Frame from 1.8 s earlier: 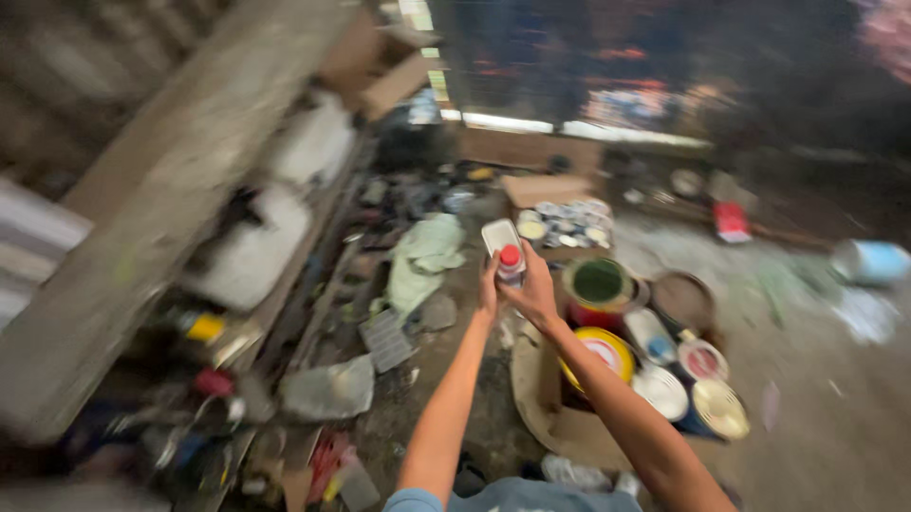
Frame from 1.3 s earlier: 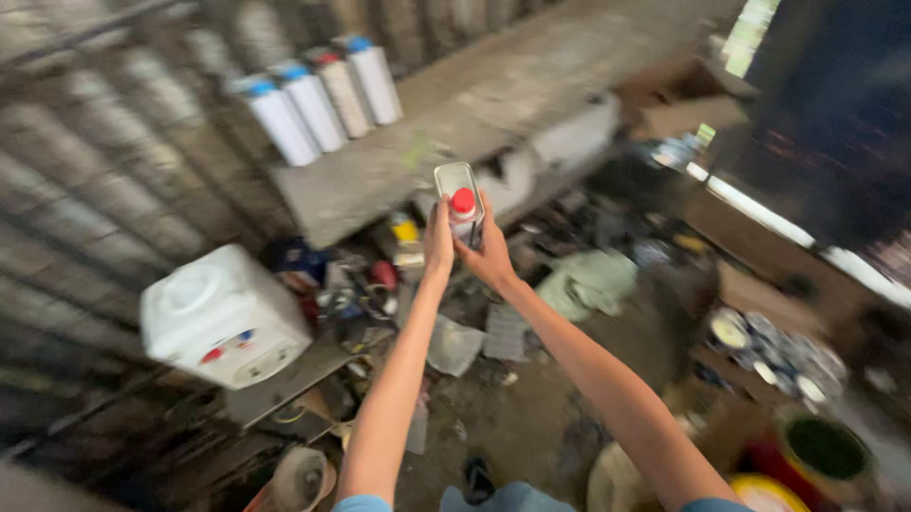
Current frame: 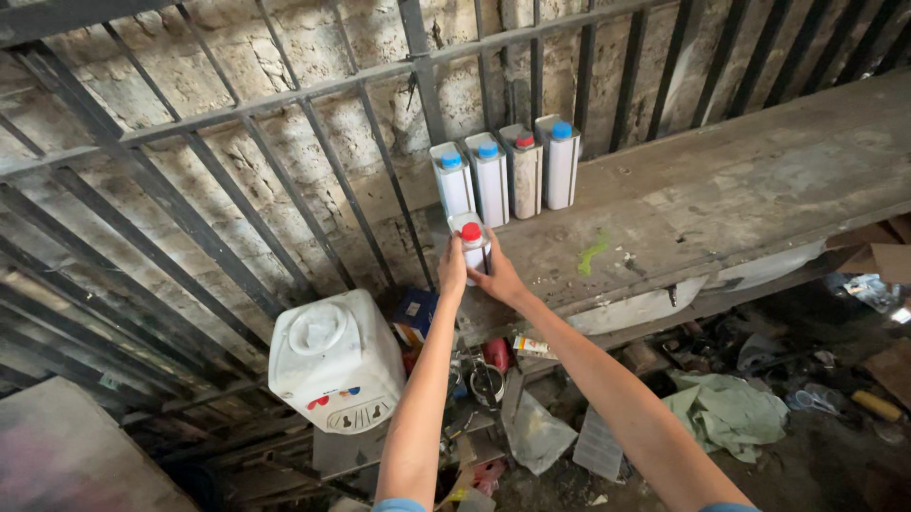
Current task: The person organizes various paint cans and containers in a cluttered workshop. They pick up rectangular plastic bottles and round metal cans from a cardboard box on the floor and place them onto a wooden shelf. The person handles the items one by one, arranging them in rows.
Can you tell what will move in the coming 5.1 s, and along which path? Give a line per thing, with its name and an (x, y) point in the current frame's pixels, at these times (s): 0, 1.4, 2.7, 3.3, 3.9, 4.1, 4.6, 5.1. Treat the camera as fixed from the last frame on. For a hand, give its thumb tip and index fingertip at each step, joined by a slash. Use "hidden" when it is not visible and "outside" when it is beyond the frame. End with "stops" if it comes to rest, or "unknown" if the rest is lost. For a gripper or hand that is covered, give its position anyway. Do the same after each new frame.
small white tin with red cap: (471, 246) (476, 226) stops
large white tin with blue cap: hidden hidden outside outside outside (903, 373) (599, 224) (565, 175)
left hand: (455, 235)/(457, 233) (746, 296)/(741, 279) outside outside outside (870, 418)/(824, 321) (593, 268)/(557, 237) (564, 222)/(535, 199)
right hand: (466, 269)/(490, 225) (746, 316)/(757, 294) outside outside outside (833, 388)/(882, 357) (577, 246)/(608, 206) (550, 196)/(572, 166)

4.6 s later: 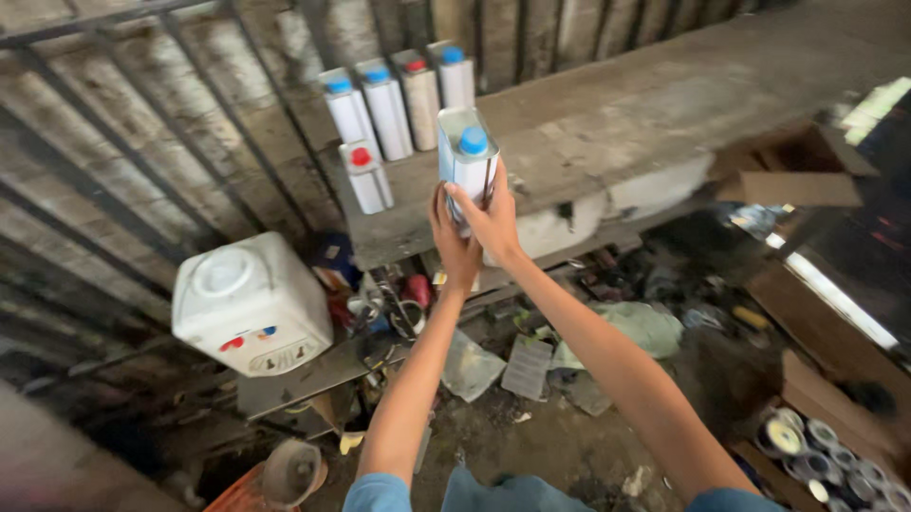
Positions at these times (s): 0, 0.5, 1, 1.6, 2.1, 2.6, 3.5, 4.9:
large white tin with blue cap: (467, 164) (450, 118) (413, 128) (398, 133) (399, 137) (407, 149) (456, 137) (456, 137)
left hand: (478, 212)/(441, 182) (461, 172)/(431, 149) (430, 175)/(396, 158) (424, 191)/(389, 176) (428, 191)/(390, 177) (433, 201)/(392, 189) (801, 349)/(794, 342) outside
right hand: (453, 189)/(484, 148) (439, 143)/(462, 114) (414, 168)/(428, 133) (410, 171)/(410, 147) (412, 173)/(413, 149) (420, 184)/(426, 155) (883, 361)/(891, 350) outside

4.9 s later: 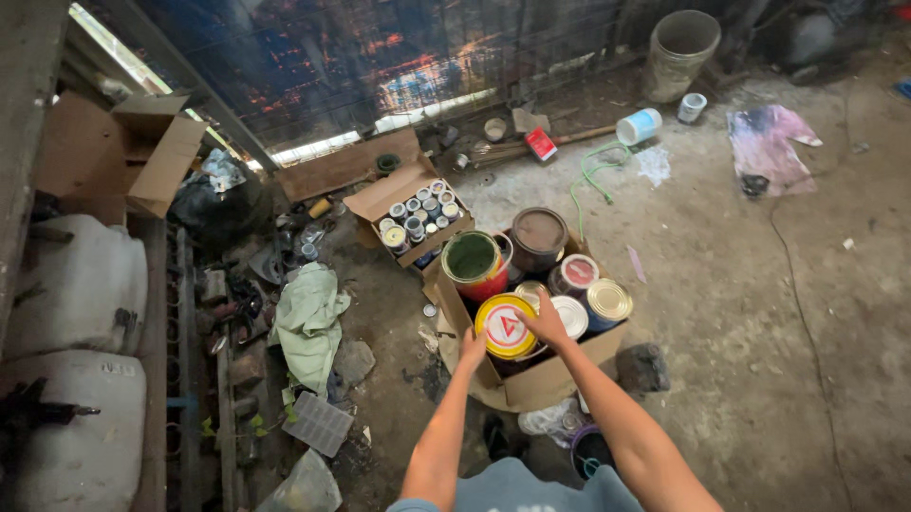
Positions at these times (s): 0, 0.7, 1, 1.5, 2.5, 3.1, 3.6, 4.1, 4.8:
red paint can with yellow lid: (507, 327) (502, 319) (491, 320) (409, 282) (71, 325) outside outside outside outside
left hand: (491, 317)/(484, 314) (477, 309)/(477, 307) (465, 307)/(466, 303) (376, 270)/(396, 266) (121, 345)/outside outside outside outside outside
right hand: (508, 306)/(535, 277) (505, 310)/(521, 299) (493, 321)/(512, 296) (431, 327)/(431, 244) (108, 332)/(42, 257) outside outside outside outside

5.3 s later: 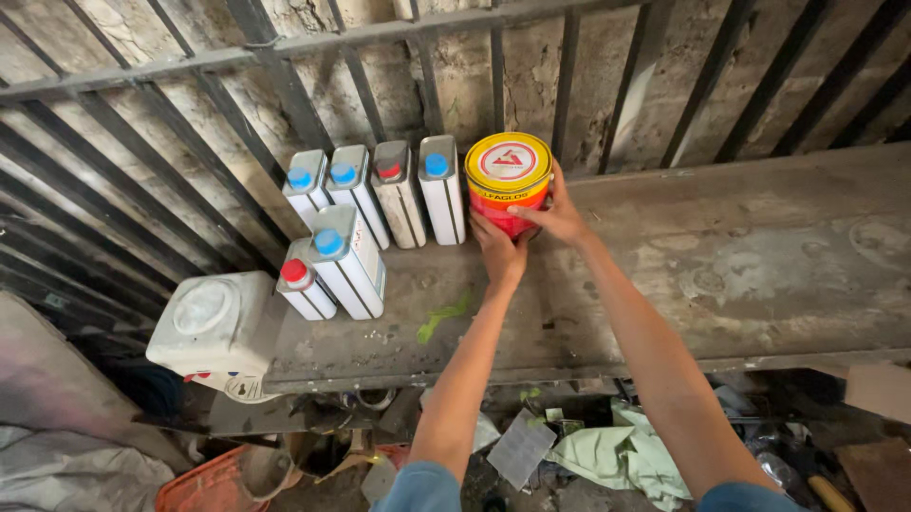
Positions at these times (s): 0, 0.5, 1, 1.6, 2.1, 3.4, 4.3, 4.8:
red paint can with yellow lid: (508, 181) (539, 206) stops
open red can with green interior: outside outside outside outside outside outside outside (657, 359)
left hand: (530, 231)/(469, 210) (525, 242)/(497, 223) (693, 346)/(685, 309) outside outside outside outside/(716, 474) (644, 360)/(624, 284)
right hand: (513, 212)/(544, 156) (565, 241)/(586, 216) (718, 362)/(740, 337) outside outside outside outside (637, 375)/(778, 340)

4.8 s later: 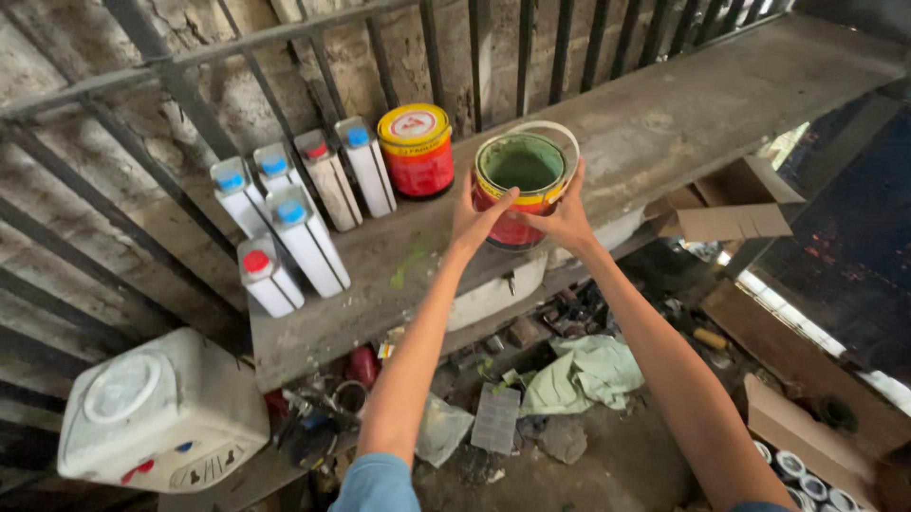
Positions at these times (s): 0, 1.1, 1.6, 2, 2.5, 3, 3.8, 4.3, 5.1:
open red can with green interior: (520, 188) (478, 117) (468, 113) (464, 115) (466, 114) (469, 113) (490, 113) stops
left hand: (513, 194)/(484, 161) (477, 143)/(433, 130) (467, 142)/(431, 154) (460, 151)/(433, 166) (454, 159)/(437, 168) (445, 169)/(443, 172) (528, 164)/(514, 162) (721, 275)/(720, 260) outside
right hand: (517, 216)/(583, 156) (480, 155)/(505, 102) (470, 154)/(489, 101) (467, 154)/(491, 103) (466, 156)/(495, 102) (462, 161)/(502, 111) (528, 168)/(533, 148) (767, 273)/(763, 292) outside

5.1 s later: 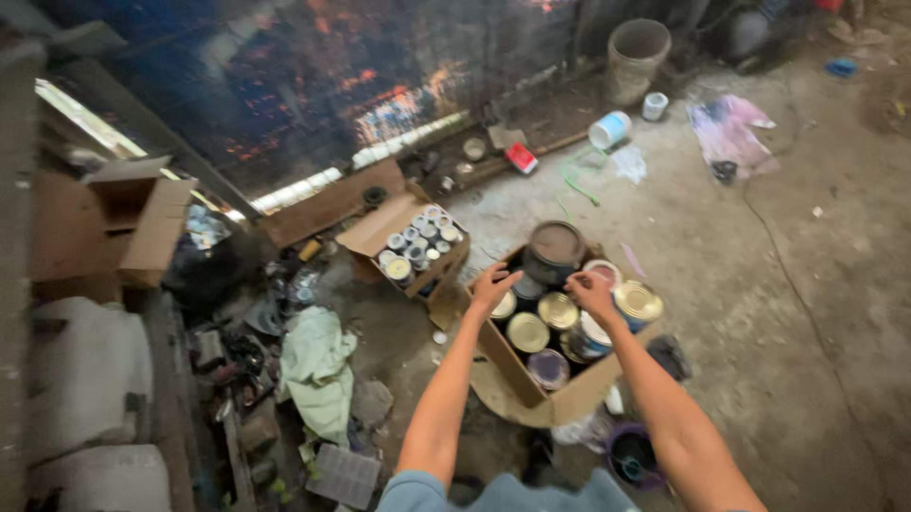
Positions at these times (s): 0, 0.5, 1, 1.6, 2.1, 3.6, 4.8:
black can with brown lid: (554, 252) (545, 258) (543, 265) (535, 239) (525, 250) outside outside
left hand: (524, 269)/(508, 257) (535, 277)/(518, 276) (520, 243)/(509, 253) (524, 226)/(510, 233) (503, 231)/(493, 238) outside outside
right hand: (565, 269)/(565, 270) (570, 258)/(575, 268) (562, 255)/(582, 272) (558, 229)/(562, 234) (552, 226)/(544, 233) outside outside

